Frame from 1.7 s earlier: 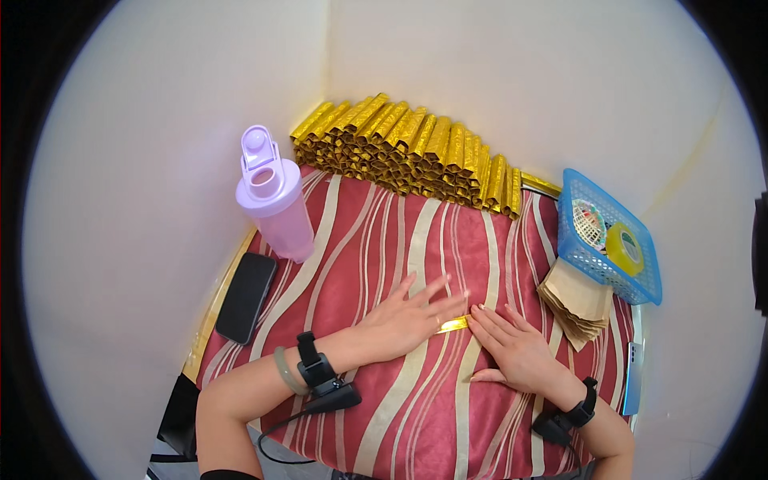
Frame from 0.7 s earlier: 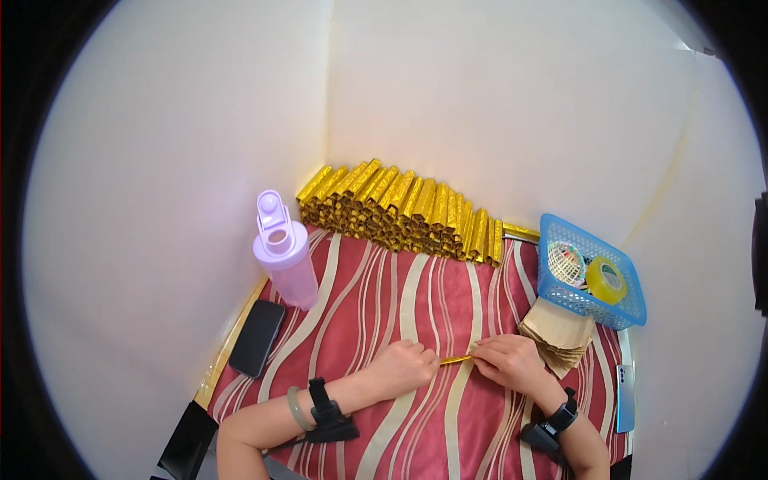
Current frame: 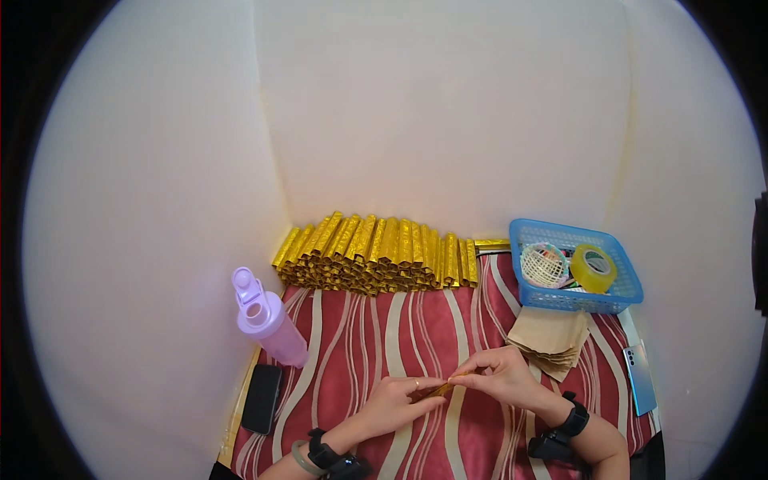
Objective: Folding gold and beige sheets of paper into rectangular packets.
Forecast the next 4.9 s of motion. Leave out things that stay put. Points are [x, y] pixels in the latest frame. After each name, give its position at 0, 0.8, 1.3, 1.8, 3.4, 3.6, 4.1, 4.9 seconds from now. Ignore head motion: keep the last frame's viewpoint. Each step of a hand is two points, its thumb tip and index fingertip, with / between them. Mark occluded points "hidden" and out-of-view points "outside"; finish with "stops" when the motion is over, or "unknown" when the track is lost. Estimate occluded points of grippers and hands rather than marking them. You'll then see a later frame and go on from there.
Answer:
gold foil paper tube: [439, 390] [476, 354] [470, 366] [441, 394] [452, 428] [453, 433] [455, 436] [441, 436]
left hand: [440, 395]/[443, 386] [424, 378]/[434, 373] [436, 399]/[441, 391] [433, 391]/[438, 364] [433, 411]/[441, 407] [436, 415]/[443, 410] [438, 410]/[444, 406] [437, 405]/[436, 404]
right hand: [453, 380]/[452, 378] [507, 308]/[504, 322] [493, 327]/[486, 335] [465, 378]/[452, 344] [462, 398]/[453, 390] stops

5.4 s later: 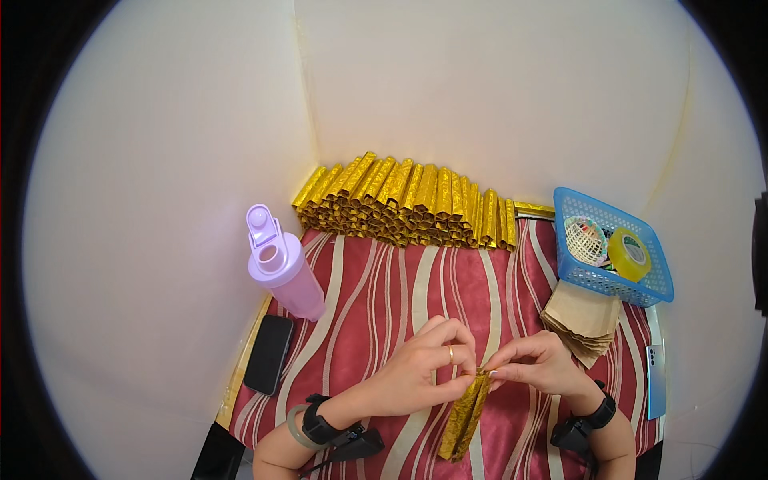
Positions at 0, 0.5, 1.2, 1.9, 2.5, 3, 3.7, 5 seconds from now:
gold foil paper tube: [464, 415] [462, 414] [464, 418] [463, 421] [463, 424] [459, 426] [444, 375] [447, 309]
left hand: [466, 382]/[465, 378] [464, 383]/[463, 379] [464, 387]/[464, 384] [464, 391]/[466, 388] [465, 390]/[466, 388] [469, 388]/[465, 382] [450, 330]/[451, 321] [400, 289]/[391, 281]
right hand: [494, 372]/[482, 368] [493, 372]/[480, 370] [492, 374]/[479, 371] [491, 377]/[478, 373] [491, 378]/[479, 376] [490, 381]/[477, 377] [497, 361]/[491, 356] [513, 323]/[507, 322]

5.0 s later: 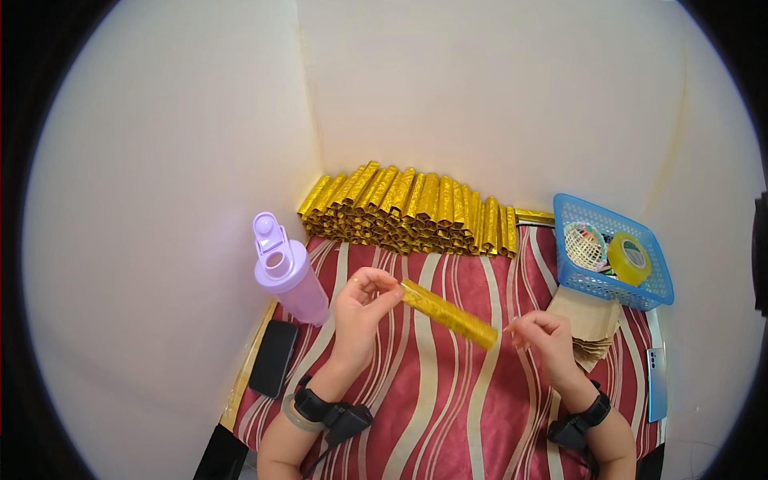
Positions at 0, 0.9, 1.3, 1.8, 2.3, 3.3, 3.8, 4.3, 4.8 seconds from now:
gold foil paper tube: [449, 314] [465, 419] [465, 425] [460, 431] [457, 432] [454, 439] [448, 397] [464, 380] [462, 374]
left hand: [403, 294]/[395, 287] [463, 372]/[463, 364] [465, 375]/[465, 367] [469, 382]/[465, 375] [470, 386]/[468, 380] [470, 394]/[473, 387] [480, 374]/[482, 350] [480, 385]/[483, 344] [478, 383]/[477, 338]
right hand: [513, 328]/[508, 327] [487, 382]/[484, 375] [485, 387]/[479, 378] [487, 396]/[482, 392] [486, 399]/[483, 397] [487, 406]/[481, 405] [492, 375]/[490, 369] [489, 378]/[486, 372] [491, 369]/[489, 362]

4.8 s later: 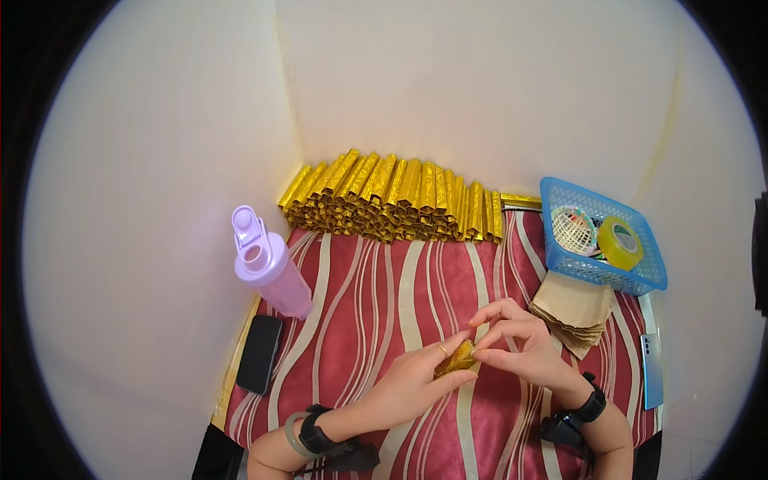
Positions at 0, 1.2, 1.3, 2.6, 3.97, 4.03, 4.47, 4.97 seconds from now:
gold foil paper tube: [449, 365] [507, 194] [506, 190] [529, 200] stops
gold and beige paper sheet: [571, 299] [571, 299] [571, 299] [579, 303] [478, 376] [473, 380] [488, 378] [486, 336]
right hand: [478, 359]/[476, 352] [515, 208]/[527, 194] [505, 203]/[517, 188] [550, 331]/[563, 318] [449, 394]/[450, 381] [453, 386]/[449, 372] [492, 360]/[486, 352] [474, 369]/[474, 366]

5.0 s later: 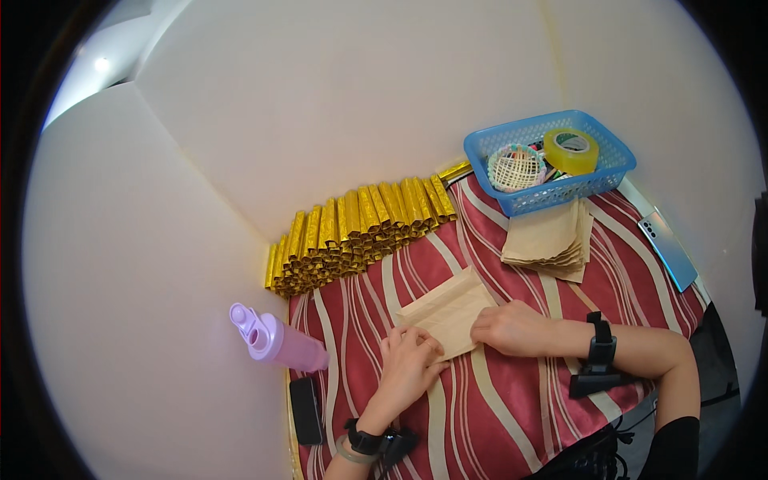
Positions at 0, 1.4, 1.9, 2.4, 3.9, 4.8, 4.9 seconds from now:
gold and beige paper sheet: [448, 314] [446, 315] [444, 309] [464, 346] [434, 349] [440, 340] [438, 341]
left hand: [443, 362]/[436, 347] [429, 361]/[425, 353] [419, 354]/[435, 347] [440, 362]/[443, 334] [439, 396]/[429, 383] [421, 371]/[419, 364] [419, 366]/[419, 353]
right hand: [486, 341]/[484, 339] [471, 403]/[449, 340] [503, 377]/[490, 317] [459, 410]/[460, 388] [472, 359]/[464, 321] [473, 338]/[475, 324] [473, 339]/[479, 327]

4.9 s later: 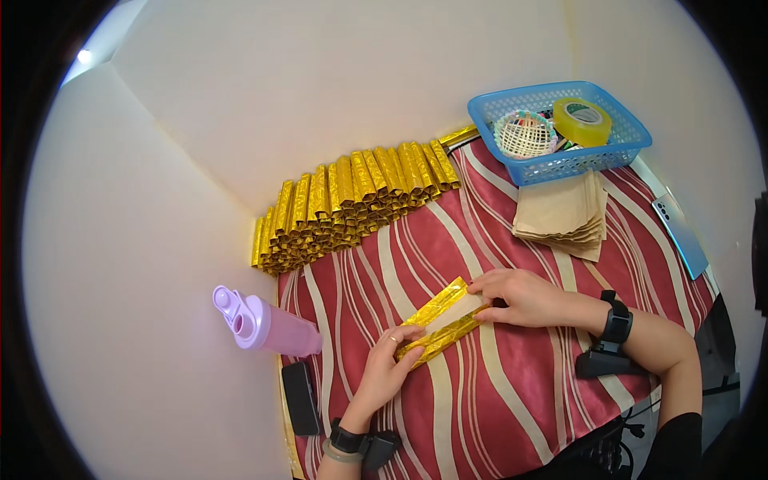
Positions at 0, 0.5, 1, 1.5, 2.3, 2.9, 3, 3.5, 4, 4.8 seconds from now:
gold and beige paper sheet: [442, 322] [445, 327] [443, 318] [440, 321] [446, 317] [460, 329] [462, 328] [461, 328] [457, 327] [454, 326]
left hand: [421, 349]/[420, 334] [424, 360]/[426, 343] [436, 359]/[434, 338] [431, 372]/[444, 356] [422, 347]/[424, 339] [440, 340]/[439, 328] [439, 337]/[434, 323] [455, 369]/[438, 315] [459, 382]/[456, 350] [457, 381]/[452, 375]
right hand: [480, 319]/[486, 307] [481, 323]/[493, 310] [475, 309]/[471, 285] [493, 375]/[471, 316] [483, 325]/[475, 301] [490, 337]/[463, 296] [491, 339]/[462, 293] [496, 353]/[458, 288] [503, 365]/[484, 340] [504, 360]/[496, 354]

